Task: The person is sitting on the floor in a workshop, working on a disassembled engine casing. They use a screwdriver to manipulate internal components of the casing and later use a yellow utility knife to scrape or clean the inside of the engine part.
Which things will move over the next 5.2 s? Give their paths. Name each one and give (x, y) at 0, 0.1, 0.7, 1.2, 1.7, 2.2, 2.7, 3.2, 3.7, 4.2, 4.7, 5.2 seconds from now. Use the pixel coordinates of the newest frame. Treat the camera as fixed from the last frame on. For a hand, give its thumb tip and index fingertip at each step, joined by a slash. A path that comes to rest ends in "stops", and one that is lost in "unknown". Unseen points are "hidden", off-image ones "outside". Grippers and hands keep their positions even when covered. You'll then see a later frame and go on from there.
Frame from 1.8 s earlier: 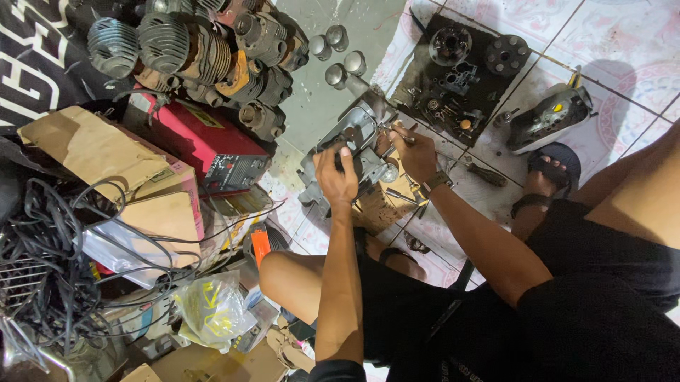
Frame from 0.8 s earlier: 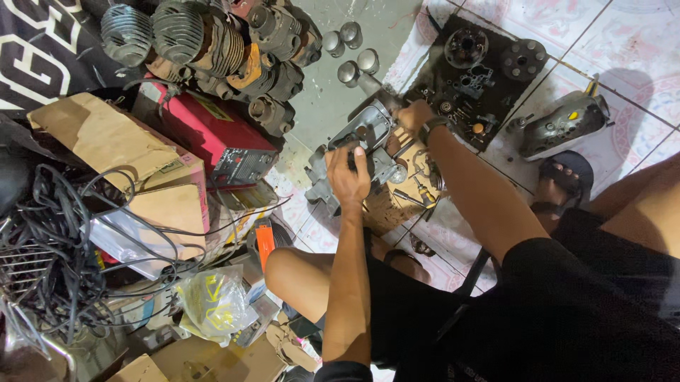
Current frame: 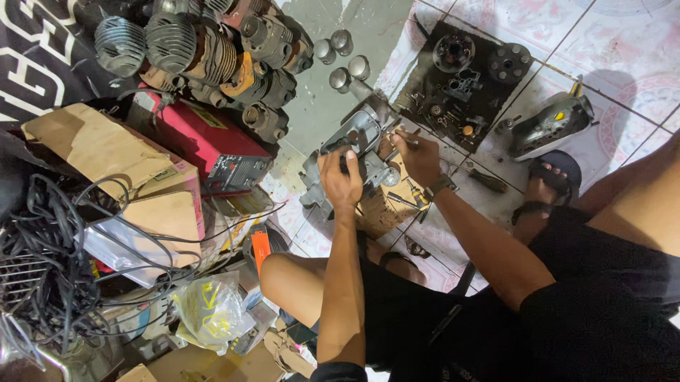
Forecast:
small metal wrench: (406, 138) (405, 140) (402, 138) (393, 120) (383, 107) (418, 118) (407, 137) (400, 138) (388, 114) (399, 88) (414, 135) (406, 139)
right hand: (393, 142)/(396, 137) (393, 142)/(397, 134) (385, 158)/(384, 145) (384, 123)/(390, 139) (373, 117)/(382, 117) (404, 119)/(406, 136) (407, 139)/(401, 137) (403, 140)/(392, 130) (366, 116)/(382, 120) (382, 93)/(388, 105) (426, 127)/(411, 134) (404, 144)/(400, 138)

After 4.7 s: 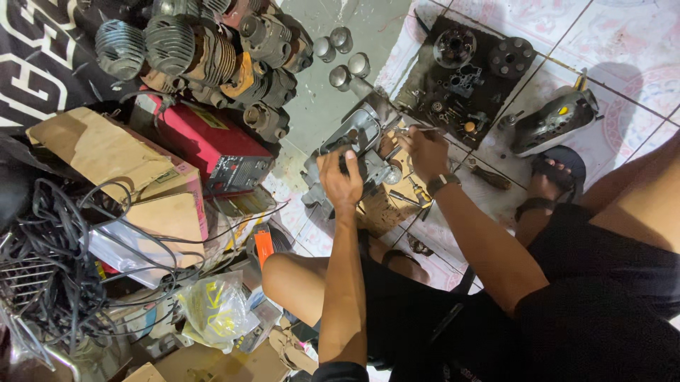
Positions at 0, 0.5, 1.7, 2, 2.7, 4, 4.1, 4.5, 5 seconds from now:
small metal wrench: (414, 132) (406, 136) (397, 133) (390, 118) (392, 110) (405, 132) (396, 125) (380, 101) (391, 123)
right hand: (426, 123)/(411, 130) (405, 140)/(401, 134) (395, 136)/(396, 138) (374, 119)/(381, 122) (394, 101)/(393, 114) (394, 134)/(395, 136) (386, 123)/(389, 132) (370, 109)/(380, 112) (390, 121)/(398, 132)

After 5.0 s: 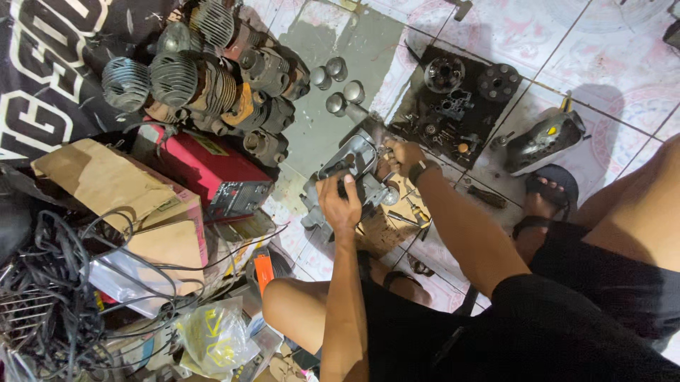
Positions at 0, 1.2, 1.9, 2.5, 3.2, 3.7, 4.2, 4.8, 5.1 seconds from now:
small metal wrench: (387, 146) (394, 151) (386, 122) (387, 152) (392, 157) (384, 133) (404, 139) (391, 158) (394, 161)
right hand: (386, 144)/(394, 155) (389, 154)/(387, 150) (374, 120)/(378, 129) (385, 163)/(384, 154) (389, 164)/(388, 158) (376, 139)/(384, 139) (396, 148)/(404, 147) (391, 165)/(399, 165) (394, 166)/(398, 165)

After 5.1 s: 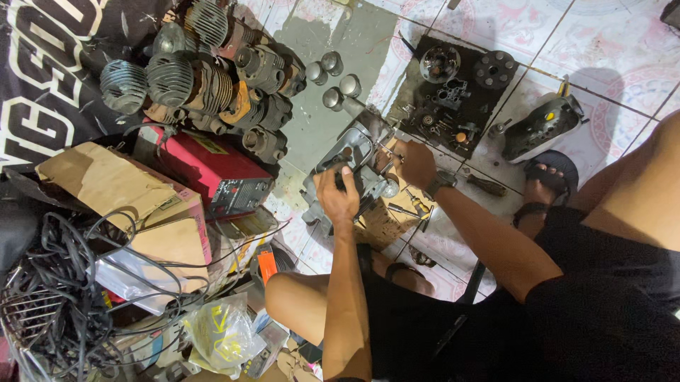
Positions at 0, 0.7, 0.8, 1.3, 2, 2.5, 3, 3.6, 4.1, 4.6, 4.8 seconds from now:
small metal wrench: (391, 154) (386, 150) (386, 151) (387, 149) (385, 149) (385, 146) (386, 148) (373, 124) (382, 121) (390, 149) (387, 150)
right hand: (391, 159)/(395, 157) (395, 160)/(395, 158) (393, 160)/(393, 157) (394, 159)/(391, 156) (396, 159)/(382, 149) (398, 159)/(385, 150) (397, 160)/(382, 149) (367, 134)/(369, 128) (375, 128)/(379, 121) (393, 160)/(388, 148) (393, 163)/(384, 151)

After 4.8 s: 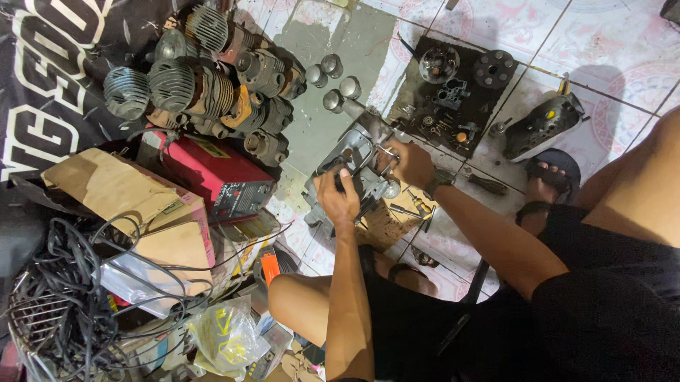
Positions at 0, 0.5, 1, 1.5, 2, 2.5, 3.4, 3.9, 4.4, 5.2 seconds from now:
small metal wrench: (387, 152) (386, 150) (385, 150) (381, 132) (378, 119) (391, 151) (392, 153) (392, 151) (388, 150) (386, 150)
right hand: (393, 164)/(384, 153) (393, 161)/(382, 147) (394, 163)/(385, 151) (369, 141)/(374, 136) (373, 126)/(375, 123) (392, 157)/(393, 152) (396, 158)/(396, 157) (395, 156)/(393, 155) (391, 159)/(380, 151) (395, 163)/(379, 149)

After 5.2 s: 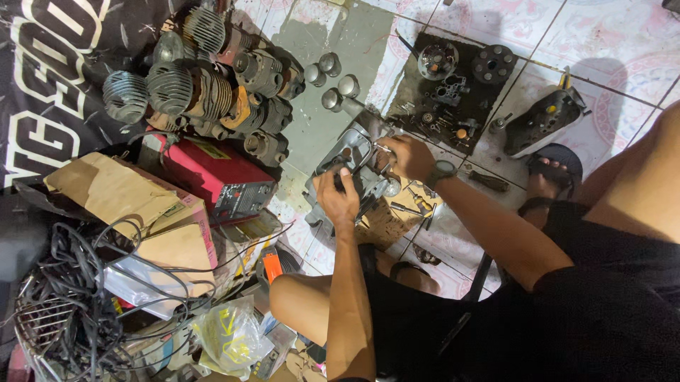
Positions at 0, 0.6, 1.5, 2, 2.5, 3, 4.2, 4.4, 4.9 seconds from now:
small metal wrench: (385, 149) (371, 129) (391, 150) (389, 149) (390, 148) (388, 149) (384, 125) (388, 142) (388, 150)
right hand: (394, 161)/(378, 148) (369, 136)/(370, 132) (389, 154)/(395, 157) (389, 156)/(390, 153) (391, 155)/(391, 151) (384, 156)/(388, 151) (379, 131)/(384, 129) (391, 146)/(392, 143) (389, 159)/(385, 148)

